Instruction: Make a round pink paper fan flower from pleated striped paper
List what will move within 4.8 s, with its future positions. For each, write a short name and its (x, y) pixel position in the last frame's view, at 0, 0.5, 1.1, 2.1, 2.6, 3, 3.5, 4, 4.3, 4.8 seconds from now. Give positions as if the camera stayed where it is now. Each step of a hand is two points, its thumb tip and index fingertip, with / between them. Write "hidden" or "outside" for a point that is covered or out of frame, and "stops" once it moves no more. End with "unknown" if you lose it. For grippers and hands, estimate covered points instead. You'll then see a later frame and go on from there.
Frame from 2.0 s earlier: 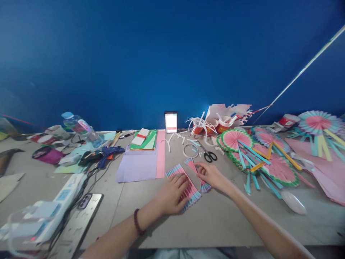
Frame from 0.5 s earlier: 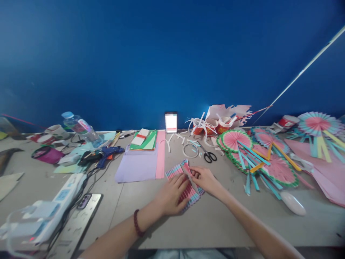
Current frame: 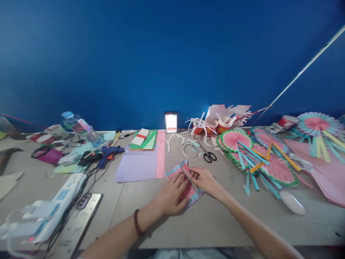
pink pleated paper with blue edges: (184, 186) (185, 187) (185, 187) (184, 188) (183, 185) (184, 183) (186, 177) (185, 178) (185, 177) (185, 169)
left hand: (188, 201)/(191, 181) (188, 200)/(190, 180) (188, 200)/(190, 180) (189, 200)/(189, 177) (188, 192)/(186, 174) (189, 189)/(183, 174) (181, 182)/(182, 176) (180, 177)/(180, 180) (181, 179)/(182, 177) (177, 173)/(176, 164)
right hand: (193, 178)/(185, 171) (192, 180)/(184, 172) (191, 178)/(184, 173) (190, 180)/(183, 173) (188, 189)/(181, 173) (188, 196)/(180, 173) (194, 179)/(188, 174) (189, 176)/(188, 179) (191, 175)/(191, 179) (197, 167)/(196, 171)

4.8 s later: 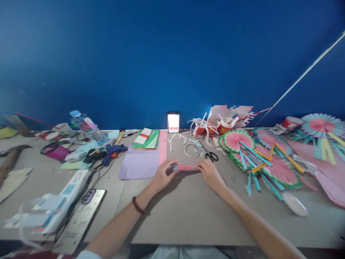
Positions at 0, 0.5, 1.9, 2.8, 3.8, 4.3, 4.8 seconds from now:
pink pleated paper with blue edges: (187, 168) (185, 168) (183, 186) (184, 186) (186, 191) (188, 197) (189, 197)
left hand: (178, 171)/(178, 162) (176, 168)/(174, 160) (181, 172)/(180, 170) (180, 172)/(178, 168) (183, 174)/(178, 172) (186, 176)/(182, 173) (184, 176)/(182, 176)
right hand: (198, 166)/(197, 170) (197, 169)/(196, 172) (185, 177)/(183, 175) (187, 175)/(184, 172) (187, 174)/(186, 175) (189, 172)/(189, 173) (188, 173)/(189, 175)

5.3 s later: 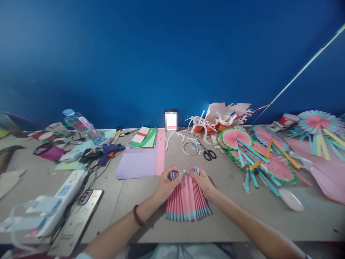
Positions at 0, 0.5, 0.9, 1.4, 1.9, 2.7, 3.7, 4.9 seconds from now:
pink pleated paper with blue edges: (187, 195) (187, 195) (187, 194) (186, 194) (186, 195) (182, 181) stops
left hand: (182, 175)/(180, 175) (182, 175)/(180, 175) (181, 174)/(179, 174) (182, 173)/(179, 174) (184, 173)/(179, 175) (178, 168)/(178, 164) (186, 180)/(184, 170) (177, 169)/(181, 168)

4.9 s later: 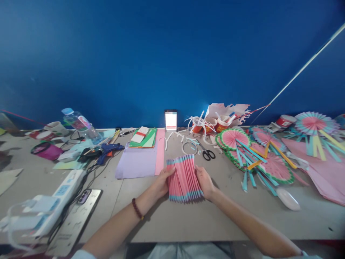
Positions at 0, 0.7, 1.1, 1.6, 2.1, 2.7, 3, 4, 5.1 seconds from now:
pink pleated paper with blue edges: (183, 179) (179, 183) (178, 183) (179, 183) (181, 185) (187, 172) (188, 172) (191, 167) (193, 165)
left hand: (176, 169)/(180, 168) (177, 170)/(178, 170) (177, 169)/(176, 168) (180, 173)/(181, 171) (181, 173)/(182, 168) (184, 177)/(181, 176) (184, 177)/(181, 176) (177, 171)/(180, 167) (185, 184)/(178, 163)
right hand: (191, 167)/(184, 169) (183, 179)/(181, 172) (184, 182)/(183, 173) (181, 179)/(178, 174) (180, 183)/(179, 180) (187, 173)/(185, 170) (187, 176)/(184, 175) (194, 167)/(191, 165) (193, 164)/(190, 164)

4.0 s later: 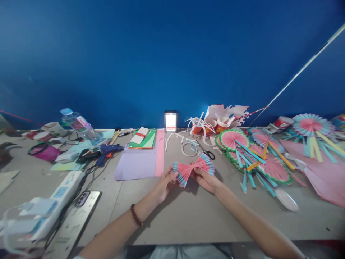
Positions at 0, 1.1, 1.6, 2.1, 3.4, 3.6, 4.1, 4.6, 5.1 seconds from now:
pink pleated paper with blue edges: (191, 168) (193, 166) (187, 175) (187, 176) (179, 172) (178, 169) (179, 166) (179, 172) (180, 177)
left hand: (178, 172)/(181, 169) (185, 185)/(178, 165) (189, 196)/(191, 195) (190, 203)/(193, 194) (177, 170)/(177, 168) (172, 166)/(172, 165) (171, 165)/(170, 161) (180, 171)/(176, 167) (182, 174)/(178, 169)
right hand: (194, 168)/(192, 166) (194, 165)/(191, 166) (190, 180)/(192, 173) unknown

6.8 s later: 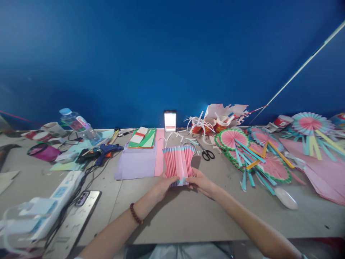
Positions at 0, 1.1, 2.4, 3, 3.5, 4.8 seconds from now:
pink pleated paper with blue edges: (179, 165) (180, 162) (186, 159) (184, 162) stops
left hand: (181, 177)/(180, 169) (181, 175)/(169, 157) (178, 173)/(179, 176) (183, 177)/(183, 180) stops
right hand: (183, 180)/(183, 174) (184, 178)/(182, 170) (188, 168)/(197, 154) (182, 176)/(187, 179) (186, 178)/(187, 180) (187, 177)/(188, 180)

